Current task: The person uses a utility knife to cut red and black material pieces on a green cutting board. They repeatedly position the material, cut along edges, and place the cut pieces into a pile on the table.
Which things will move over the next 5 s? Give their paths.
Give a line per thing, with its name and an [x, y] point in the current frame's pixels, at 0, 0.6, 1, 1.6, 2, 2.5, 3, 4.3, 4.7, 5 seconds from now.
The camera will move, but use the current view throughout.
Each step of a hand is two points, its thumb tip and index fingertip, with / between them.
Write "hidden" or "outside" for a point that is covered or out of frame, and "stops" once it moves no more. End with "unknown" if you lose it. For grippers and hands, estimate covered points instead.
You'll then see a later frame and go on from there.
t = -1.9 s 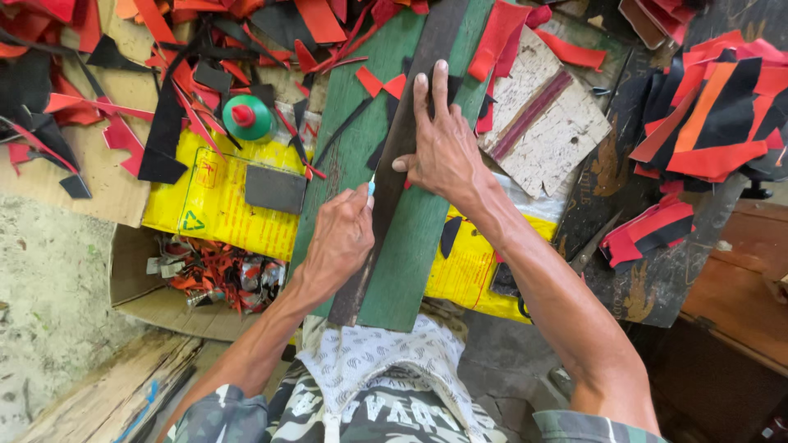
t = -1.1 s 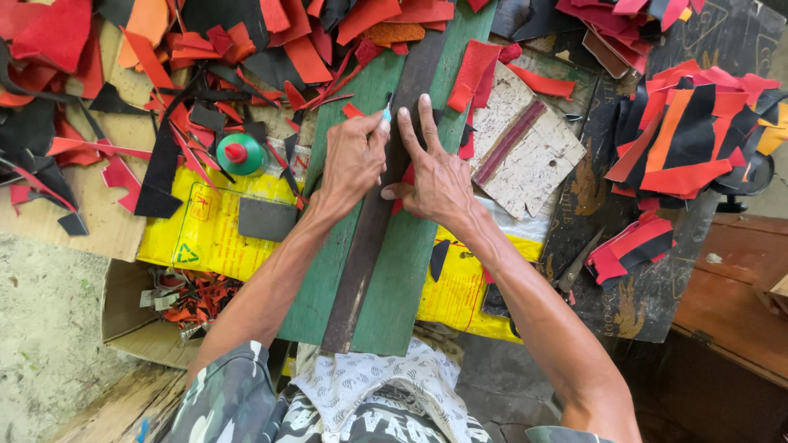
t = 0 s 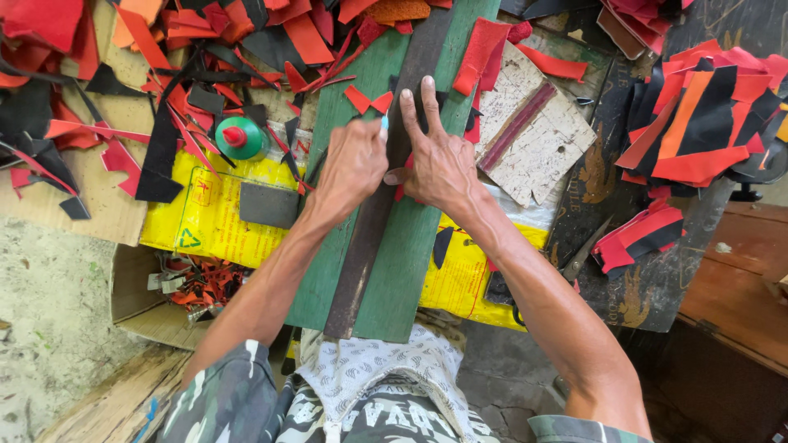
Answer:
light blue utility knife: [384, 122] [385, 105] [391, 98] [386, 120] [391, 99] [391, 100] [391, 102] [389, 108] [365, 104] [381, 124]
left hand: [384, 126]/[380, 139] [382, 113]/[385, 114] [391, 103]/[390, 111] [385, 128]/[382, 139] [391, 102]/[394, 104] [389, 103]/[392, 110] [391, 106]/[390, 114] [388, 117]/[386, 128] [365, 119]/[366, 103] [383, 126]/[381, 137]

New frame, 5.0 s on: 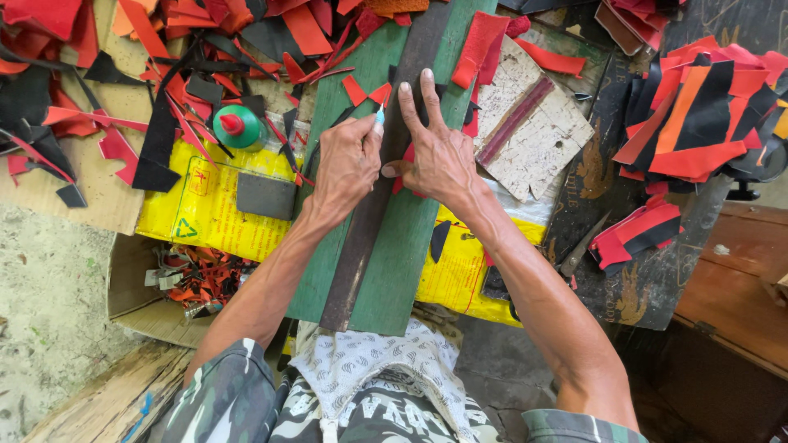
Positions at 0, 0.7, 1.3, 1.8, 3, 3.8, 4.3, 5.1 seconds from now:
light blue utility knife: [379, 118] [380, 127] [374, 152] [361, 192] [377, 130] [380, 128] [382, 122] [333, 118]
red and black patchwork leather piece: [408, 154] [408, 155] [413, 156] [411, 154] [414, 146] [413, 146] [413, 145] [419, 142]
left hand: [381, 121]/[380, 132] [380, 134]/[375, 146] [373, 163]/[370, 168] [360, 205]/[359, 205] [378, 139]/[379, 132] [381, 134]/[387, 140] [383, 123]/[377, 139] [337, 136]/[329, 115]
right hand: [390, 176]/[406, 83] [393, 177]/[407, 83] [396, 173]/[414, 81] [392, 169]/[414, 75] [392, 168]/[401, 81] [390, 170]/[398, 77] [396, 168]/[398, 76] [401, 173]/[439, 117]

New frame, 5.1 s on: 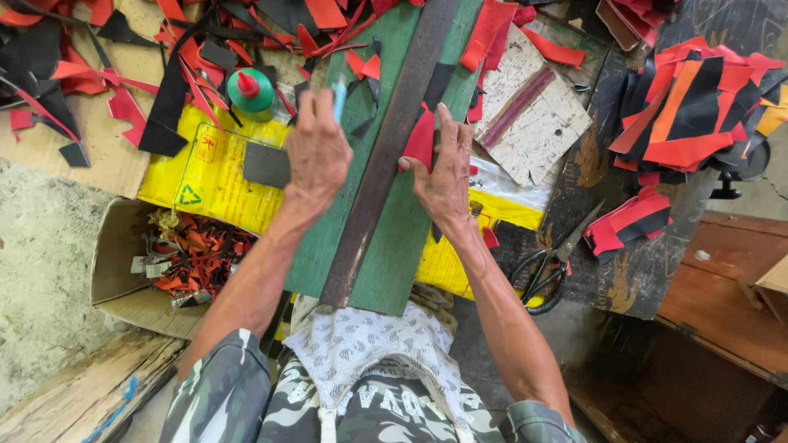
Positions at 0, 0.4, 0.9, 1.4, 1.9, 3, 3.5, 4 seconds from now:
light blue utility knife: [339, 101] [348, 178] [324, 195] [302, 221] [316, 212] [320, 221] [293, 245] [280, 264]
long dark metal ruler: [389, 140] [389, 140] [367, 134] [366, 111] [369, 127] [376, 132] [362, 135] [356, 139]
red and black patchwork leather piece: [424, 127] [424, 128] [445, 129] [643, 121] [688, 118] [678, 130] stops
red and black two-stripe leather piece: hidden hidden hidden hidden hidden [439, 142] [450, 161] [449, 157]
left hand: [342, 120]/[335, 98] [357, 188]/[351, 175] [346, 220]/[319, 191] [325, 235]/[295, 201] [338, 233]/[306, 219] [346, 234]/[314, 217] [310, 251]/[291, 244] [308, 275]/[277, 264]
right hand: [402, 160]/[442, 105] [409, 161]/[442, 116] [457, 166]/[461, 154] [667, 157]/[670, 148] [681, 128]/[710, 118] [437, 166]/[441, 160] [469, 189]/[486, 173] [451, 181]/[463, 163]

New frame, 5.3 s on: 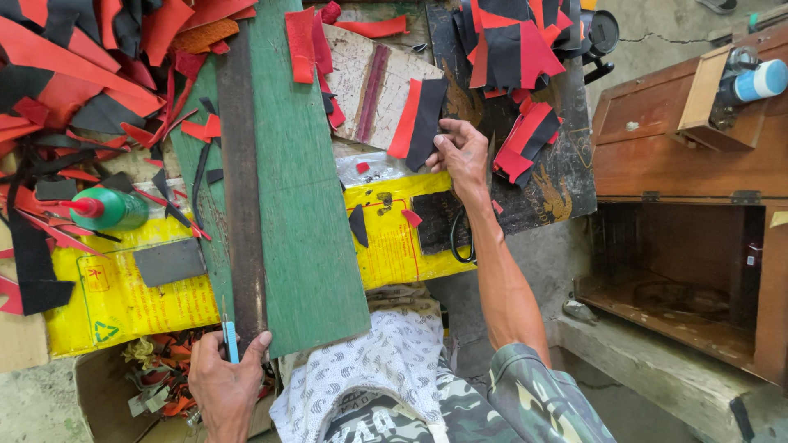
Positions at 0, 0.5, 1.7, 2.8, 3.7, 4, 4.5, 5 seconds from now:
right hand: [436, 135]/[440, 119] [429, 136]/[433, 122] [437, 167]/[421, 131] [440, 99]/[449, 87] [442, 101]/[451, 88] [412, 145]/[414, 112] [398, 170]/[418, 109] [404, 171]/[430, 121]

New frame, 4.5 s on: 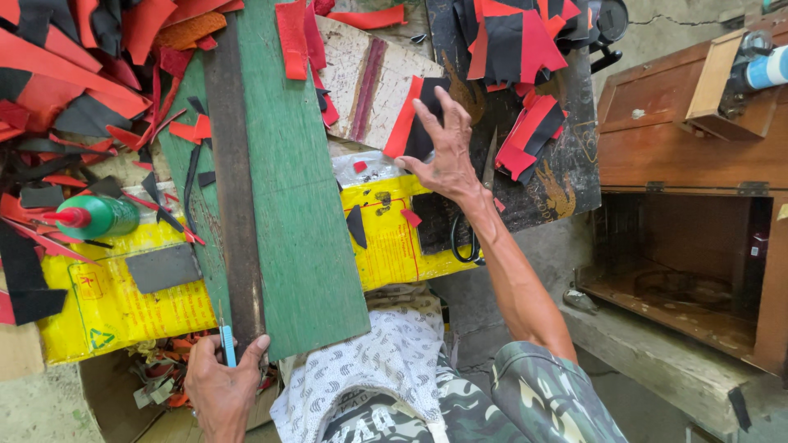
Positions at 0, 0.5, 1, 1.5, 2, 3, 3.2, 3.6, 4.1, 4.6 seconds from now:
right hand: [397, 165]/[418, 101] [404, 165]/[430, 113] [405, 166]/[434, 117] [408, 152]/[430, 115] [404, 134]/[412, 92] [420, 142]/[418, 112] [423, 139]/[418, 113] [424, 152]/[417, 116] [424, 132]/[409, 101] [410, 149]/[410, 94]

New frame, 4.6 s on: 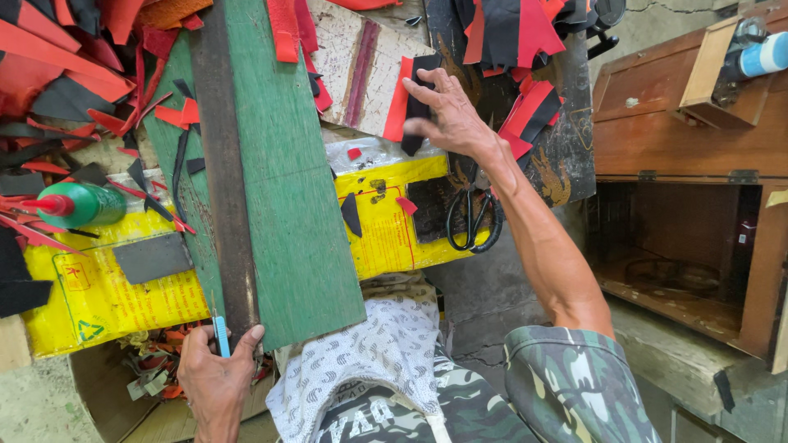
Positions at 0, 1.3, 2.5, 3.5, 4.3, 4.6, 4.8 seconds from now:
light blue utility knife: [222, 335] [224, 334] [240, 343] [240, 337] [249, 268] [263, 257] [255, 276]
long dark metal ruler: [225, 174] [224, 173] [220, 195] [202, 212] [168, 191] stops
red and black two-stripe leather piece: [411, 102] [412, 101] [418, 88] [343, 130] [353, 118] [340, 143] [264, 196]
left hand: [260, 330]/[223, 338] [260, 327]/[223, 335] [274, 340]/[229, 339] [278, 333]/[229, 329] [263, 275]/[241, 262] [298, 243]/[251, 219] [229, 202]/[233, 201]
right hand: [405, 137]/[405, 80] [400, 133]/[409, 80] [404, 115]/[453, 64] [366, 136]/[357, 115] [362, 143]/[365, 116] [343, 163]/[334, 139] [329, 205]/[293, 176]

